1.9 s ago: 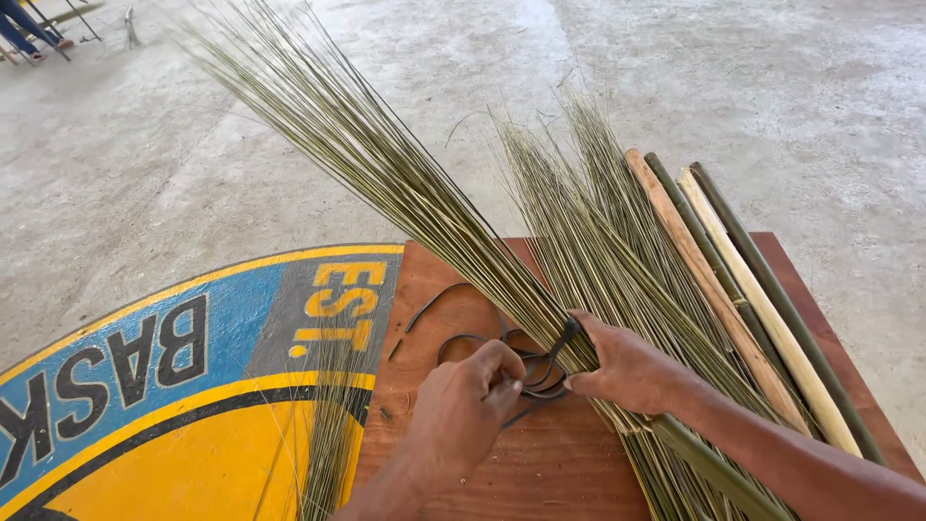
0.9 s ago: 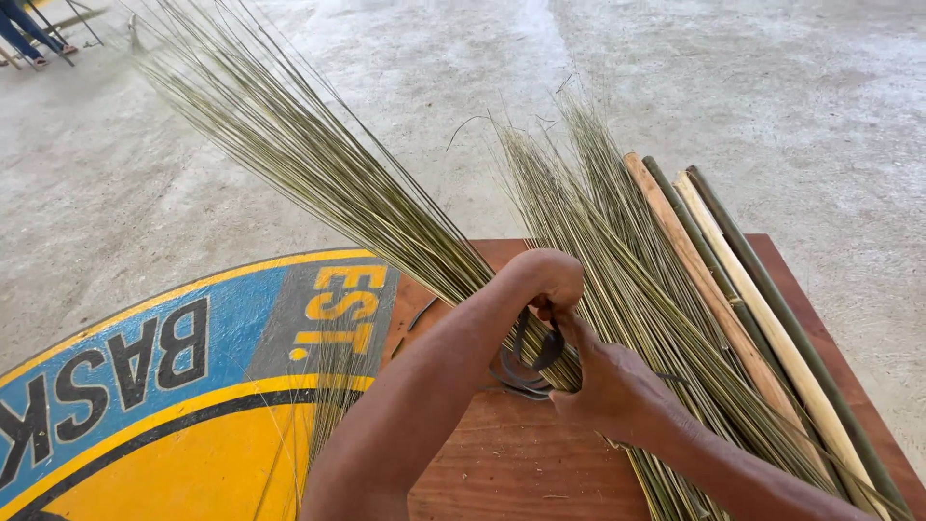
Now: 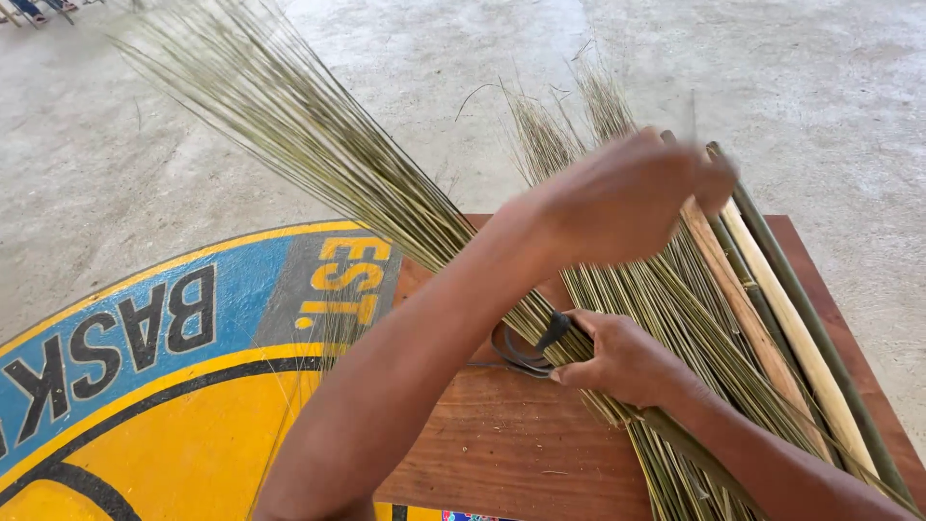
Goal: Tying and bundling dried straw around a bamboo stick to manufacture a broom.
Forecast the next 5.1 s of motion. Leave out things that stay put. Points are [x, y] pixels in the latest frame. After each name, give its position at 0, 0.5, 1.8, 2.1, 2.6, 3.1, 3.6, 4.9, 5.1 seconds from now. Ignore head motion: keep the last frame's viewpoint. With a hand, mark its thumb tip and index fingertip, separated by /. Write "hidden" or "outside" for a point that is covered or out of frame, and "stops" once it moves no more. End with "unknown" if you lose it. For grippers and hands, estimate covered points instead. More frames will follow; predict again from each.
straw broom bundle on bamboo stick: [437, 239] [459, 241] [468, 256] [476, 255] [472, 259] [477, 253] [474, 255] [463, 257] [456, 260]
black rubber binding strip: [554, 331] [563, 327] [574, 331] [582, 335] [579, 339] [581, 340] [577, 337] [572, 337] [567, 338]
left hand: [658, 189]/[688, 206] [565, 352]/[575, 330] [579, 343]/[576, 347] [588, 350]/[571, 368] [550, 325]/[567, 373] [547, 329]/[572, 371] [554, 364]/[549, 378] [613, 317]/[605, 288] [667, 227]/[653, 216]
right hand: [558, 383]/[565, 347] [566, 372]/[560, 333] [579, 380]/[577, 316] [590, 397]/[572, 368] [568, 392]/[587, 353] [574, 391]/[587, 341] [577, 387]/[598, 348] [573, 381]/[580, 307] [567, 380]/[575, 314]

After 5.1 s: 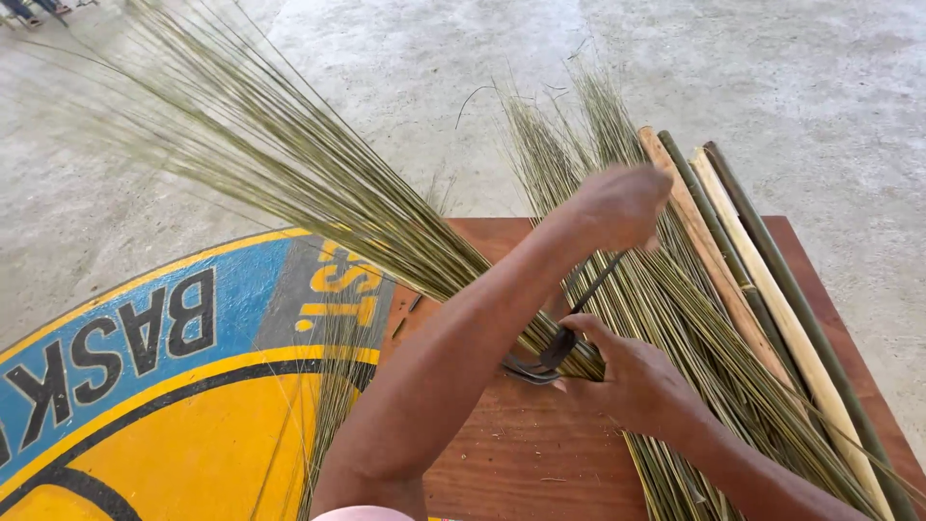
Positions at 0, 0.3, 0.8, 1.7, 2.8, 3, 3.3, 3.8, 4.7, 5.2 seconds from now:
straw broom bundle on bamboo stick: [446, 266] [459, 254] [469, 250] [470, 255] [462, 253] [461, 253] [483, 241] [486, 245] [471, 248] [463, 269]
black rubber binding strip: [558, 346] [564, 343] [574, 338] hidden [588, 326] [570, 337] [586, 331] [589, 324] [580, 330] [575, 338]
left hand: [660, 234]/[646, 222] [563, 343]/[558, 353] [549, 351]/[543, 363] [622, 305]/[616, 306] [565, 365]/[563, 366] [525, 353]/[536, 335] [568, 347]/[567, 359] [595, 341]/[571, 372] [575, 348]/[535, 366] [582, 355]/[570, 377]
right hand: [558, 390]/[567, 321] [564, 378]/[570, 334] [577, 375]/[576, 320] [564, 377]/[579, 343] [572, 373]/[569, 333] [581, 367]/[571, 317] [597, 360]/[587, 309] [581, 369]/[600, 310] [583, 386]/[584, 333] [583, 389]/[610, 347]

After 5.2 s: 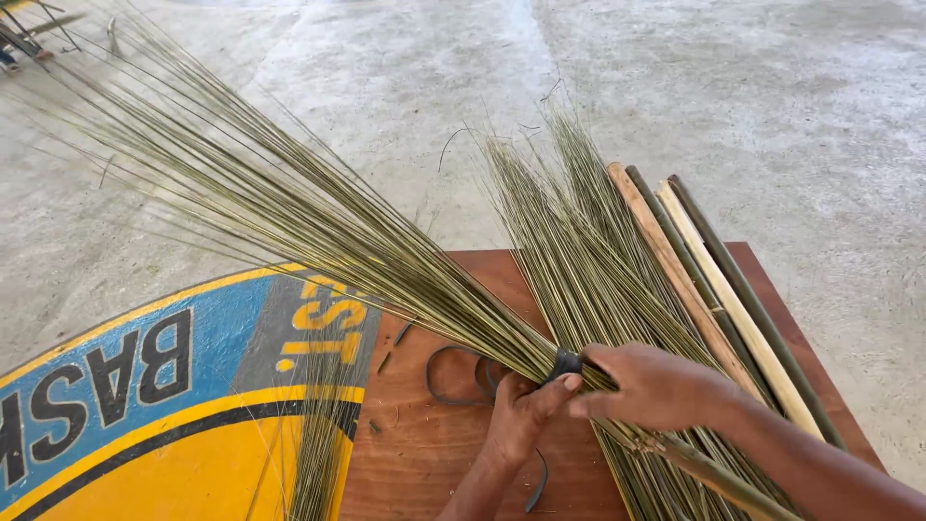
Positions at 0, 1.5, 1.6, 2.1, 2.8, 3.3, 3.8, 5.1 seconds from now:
straw broom bundle on bamboo stick: [451, 301] [483, 266] [480, 262] [480, 269] [457, 290] [466, 292] [445, 301] [470, 304]
black rubber binding strip: [564, 365] [581, 357] [577, 353] [576, 357] [575, 375] hidden hidden [573, 379]
left hand: [571, 381]/[561, 403] [542, 411]/[530, 425] [530, 424]/[520, 440] [501, 504]/[474, 514] [682, 270]/[665, 285] [646, 331]/[648, 335] [589, 367]/[564, 394] [505, 397]/[501, 394]
right hand: [575, 416]/[598, 371] [589, 403]/[575, 367] [587, 398]/[578, 365] [581, 399]/[571, 366] [568, 423]/[600, 395] [559, 426]/[563, 384] [548, 432]/[562, 402] [565, 401]/[580, 410]

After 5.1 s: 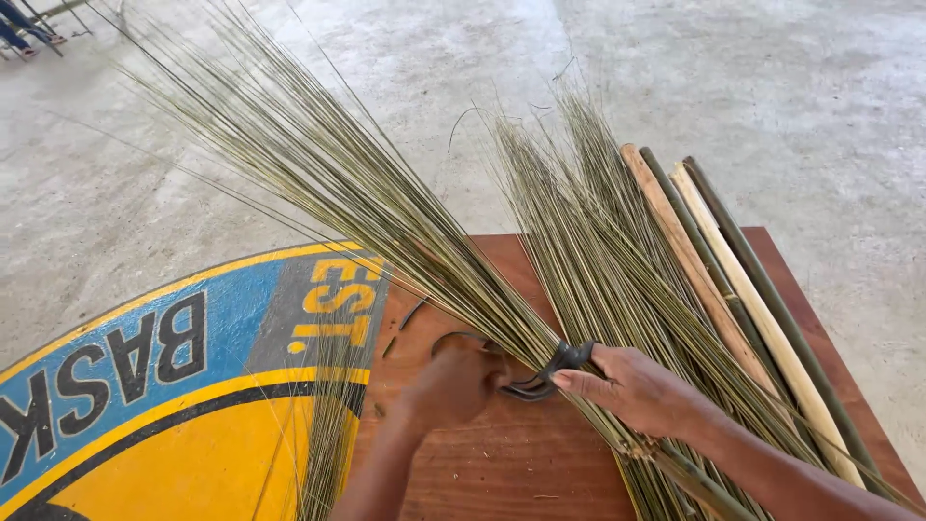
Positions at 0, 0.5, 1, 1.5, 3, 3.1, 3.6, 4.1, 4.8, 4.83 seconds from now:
straw broom bundle on bamboo stick: [466, 284] [460, 279] [468, 283] [470, 280] [481, 277] [477, 279] [465, 282] [478, 273] stops
black rubber binding strip: [569, 357] [565, 358] [577, 362] [580, 369] [589, 374] [585, 371] hidden hidden [580, 337] [581, 336]
left hand: [500, 375]/[497, 373] [556, 360]/[559, 352] [531, 314]/[534, 310] [604, 218]/[611, 209] [534, 443]/[537, 435] [537, 448]/[540, 432] [607, 365]/[582, 368] [612, 355]/[587, 356] [571, 371]/[572, 340] [571, 370]/[572, 341]
right hand: [559, 378]/[575, 388] [572, 374]/[578, 391] [580, 407]/[562, 368] [605, 367]/[576, 385] [612, 362]/[589, 379] [603, 365]/[590, 381] [589, 373]/[568, 340] [587, 362]/[580, 341] [581, 344]/[581, 347] [579, 344]/[579, 345]

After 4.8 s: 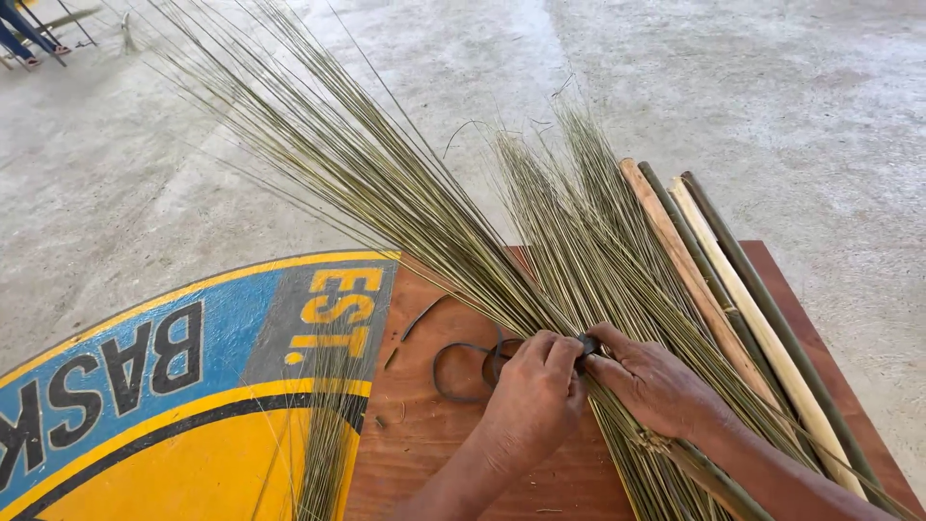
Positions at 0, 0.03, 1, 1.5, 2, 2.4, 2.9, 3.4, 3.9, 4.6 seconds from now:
straw broom bundle on bamboo stick: [489, 278] [489, 278] [495, 279] [494, 273] [488, 275] [486, 275] [484, 272] [481, 279] [474, 274] [454, 240]
black rubber binding strip: [586, 344] [586, 344] [587, 344] [583, 341] [579, 342] [572, 348] [570, 345] [573, 355] [570, 356] [545, 315]
left hand: [577, 377]/[578, 348] [577, 376]/[579, 348] [594, 372]/[591, 352] [590, 369]/[583, 346] [581, 377]/[583, 361] [592, 378]/[557, 347] [552, 345]/[548, 320] [574, 357]/[550, 327] [556, 339]/[542, 318] [534, 288]/[537, 291]
right hand: [587, 352]/[586, 355] [585, 352]/[584, 353] [601, 352]/[589, 354] [608, 369]/[604, 341] [582, 407]/[585, 342] [577, 395]/[581, 337] [573, 392]/[580, 329] [572, 401]/[577, 333] [572, 399]/[584, 336] [630, 359]/[598, 324]

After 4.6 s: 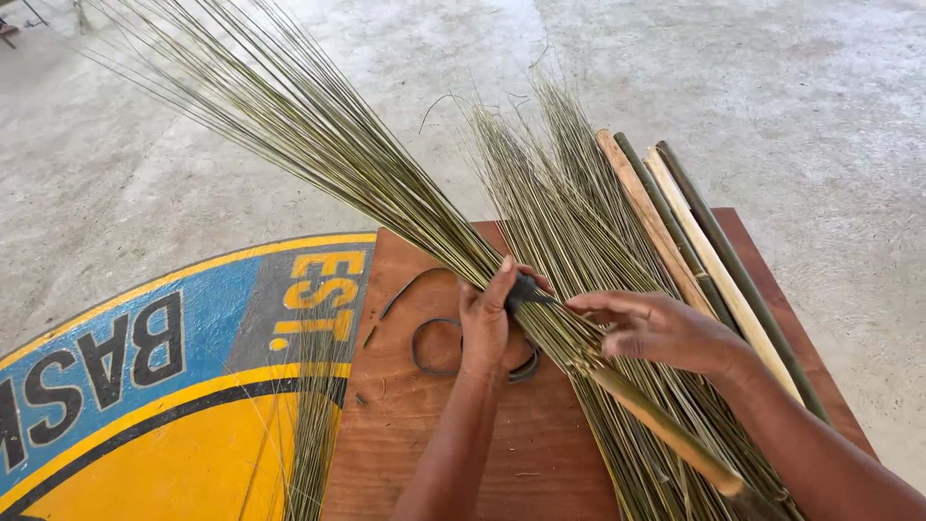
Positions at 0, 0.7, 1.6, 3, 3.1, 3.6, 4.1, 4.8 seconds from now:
black rubber binding strip: [524, 291] [519, 300] [505, 309] [512, 301] [511, 300] [518, 301] [509, 297] [517, 297]
left hand: [512, 264]/[516, 269] [516, 279]/[524, 279] [495, 285]/[510, 262] [512, 277]/[492, 256] [511, 278]/[502, 264] [522, 277]/[516, 273] [504, 287]/[493, 270] [522, 282]/[521, 271]
right hand: [606, 330]/[576, 298] [572, 379]/[561, 322] [572, 405]/[551, 344] [572, 413]/[553, 305] [572, 407]/[553, 307] [582, 373]/[564, 310] [590, 373]/[560, 317] [591, 356]/[567, 320]

